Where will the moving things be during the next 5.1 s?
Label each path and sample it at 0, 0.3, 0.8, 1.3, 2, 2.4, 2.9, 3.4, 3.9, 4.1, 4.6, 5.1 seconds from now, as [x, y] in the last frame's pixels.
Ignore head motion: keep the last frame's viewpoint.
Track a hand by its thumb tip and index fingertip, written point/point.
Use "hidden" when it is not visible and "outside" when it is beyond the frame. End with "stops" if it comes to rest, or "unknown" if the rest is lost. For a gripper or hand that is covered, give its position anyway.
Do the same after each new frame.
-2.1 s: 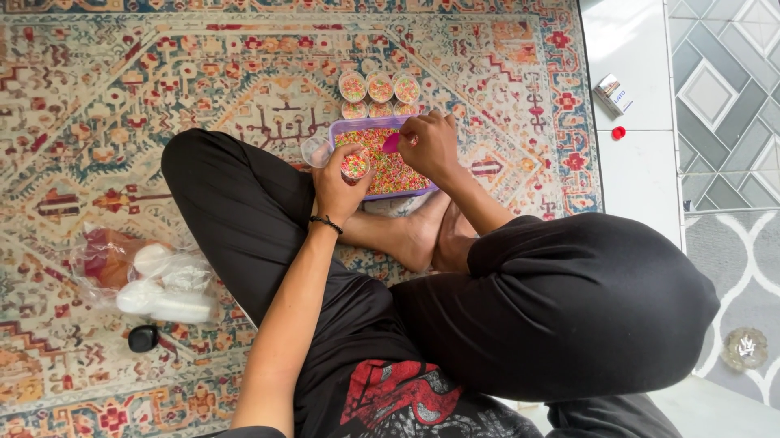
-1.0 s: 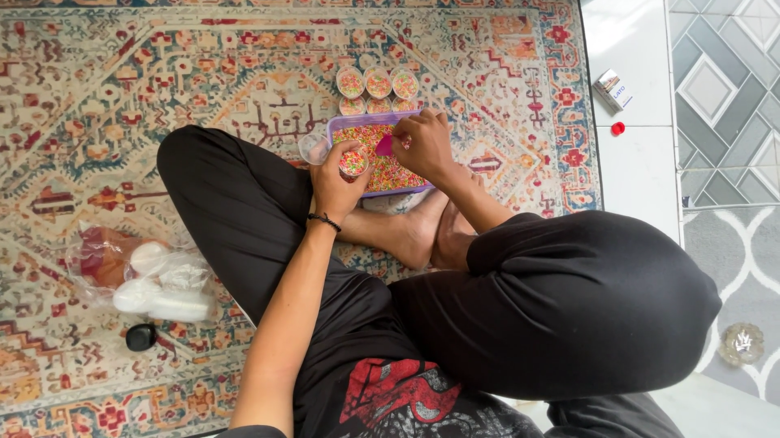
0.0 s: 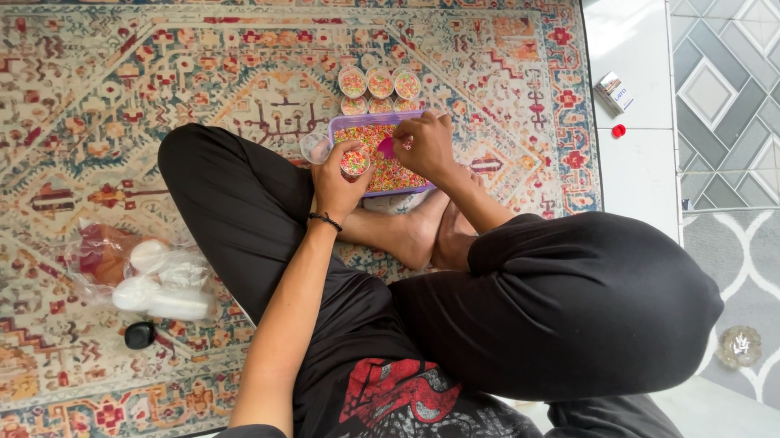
right hand: [393, 143]/[396, 140] [402, 129]/[404, 126] [399, 131]/[402, 130] [400, 130]/[403, 126] [396, 140]/[397, 137] [388, 131]/[389, 129] [398, 137]/[401, 136] [393, 134]/[395, 130] [398, 137]/[402, 135] [399, 132]/[401, 130] stops

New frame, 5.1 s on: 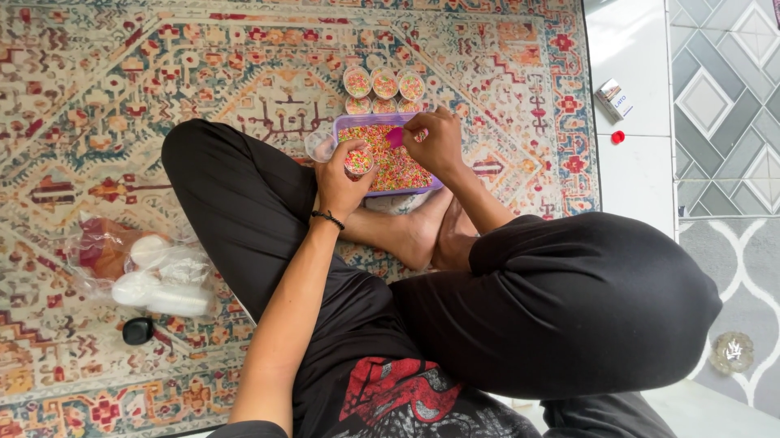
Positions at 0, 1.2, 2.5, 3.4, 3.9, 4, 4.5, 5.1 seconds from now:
pink plastic spoon: [396, 136] [394, 132] [394, 137] [391, 141] [387, 134] [381, 140] [390, 143] [383, 136]

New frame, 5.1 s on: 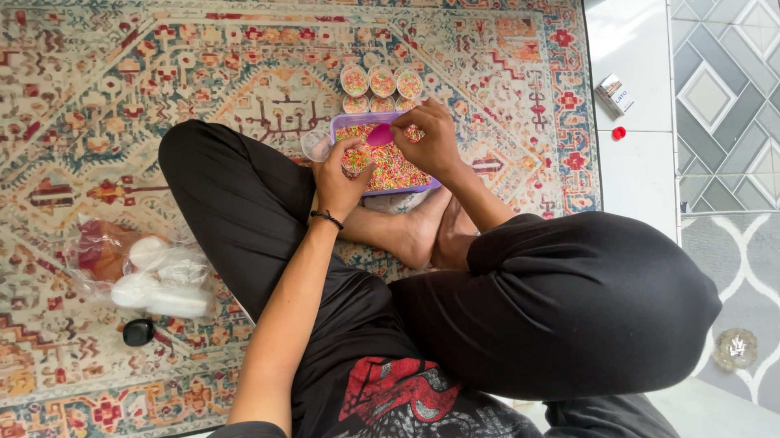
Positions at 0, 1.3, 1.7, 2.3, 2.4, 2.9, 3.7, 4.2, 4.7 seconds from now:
pink plastic spoon: [381, 135] [391, 141] [391, 136] [393, 139] [388, 144] [396, 129] [397, 127] [387, 139] [392, 132]
right hand: [394, 129]/[394, 126] [400, 134]/[400, 132] [400, 131]/[400, 127] [400, 134]/[402, 132] [394, 140]/[396, 138] [403, 128]/[405, 124] [406, 124]/[409, 121] [395, 134]/[397, 132] [401, 128]/[403, 123]

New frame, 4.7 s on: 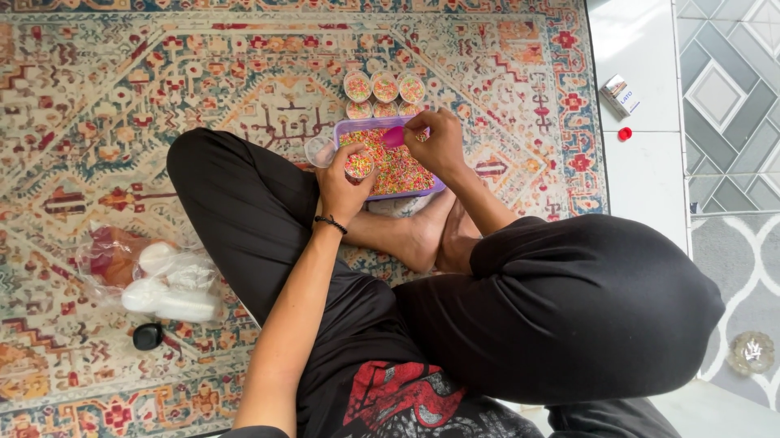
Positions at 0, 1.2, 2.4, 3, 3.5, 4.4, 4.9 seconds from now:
right hand: [403, 132]/[406, 128] [388, 134]/[391, 133] [397, 128]/[399, 127] [399, 139]/[400, 138] [398, 130]/[399, 128] [402, 138]/[404, 135] [395, 147]/[397, 144]

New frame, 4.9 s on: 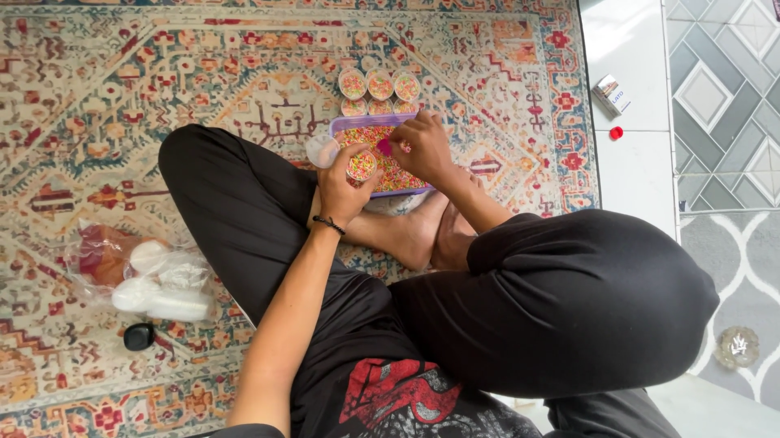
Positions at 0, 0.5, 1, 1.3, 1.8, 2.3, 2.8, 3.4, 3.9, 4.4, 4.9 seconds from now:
pink plastic spoon: [385, 146] [388, 140] [389, 131] [388, 128] [388, 129] [385, 141] [395, 128] [379, 138] [383, 152] [376, 140] [388, 139]
right hand: [391, 145]/[393, 142] [396, 136]/[398, 134] [397, 128]/[400, 124] [399, 124]/[401, 121] [396, 123]/[399, 122] [393, 137]/[395, 135] [402, 126]/[405, 121] [387, 131]/[390, 129] [387, 146]/[391, 144] [384, 133]/[384, 132] [397, 135]/[400, 133]

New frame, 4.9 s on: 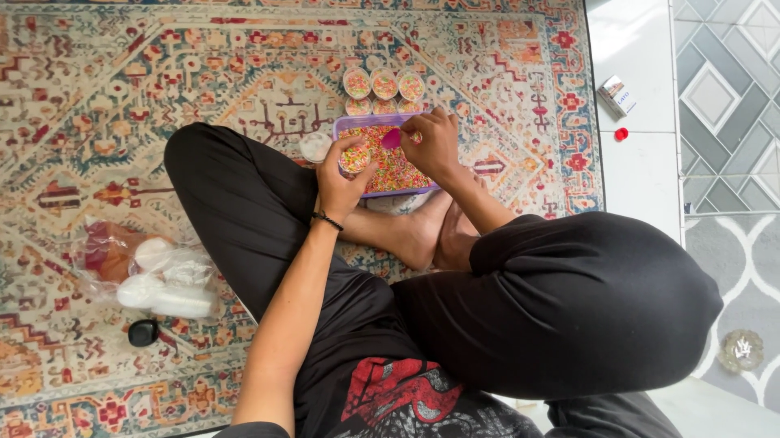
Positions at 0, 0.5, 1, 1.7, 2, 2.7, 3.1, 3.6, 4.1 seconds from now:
small clear cup with hinged lid: [353, 159] [358, 162] [358, 162] [360, 161] [358, 160] [358, 161] [358, 161] [358, 162] [339, 152]

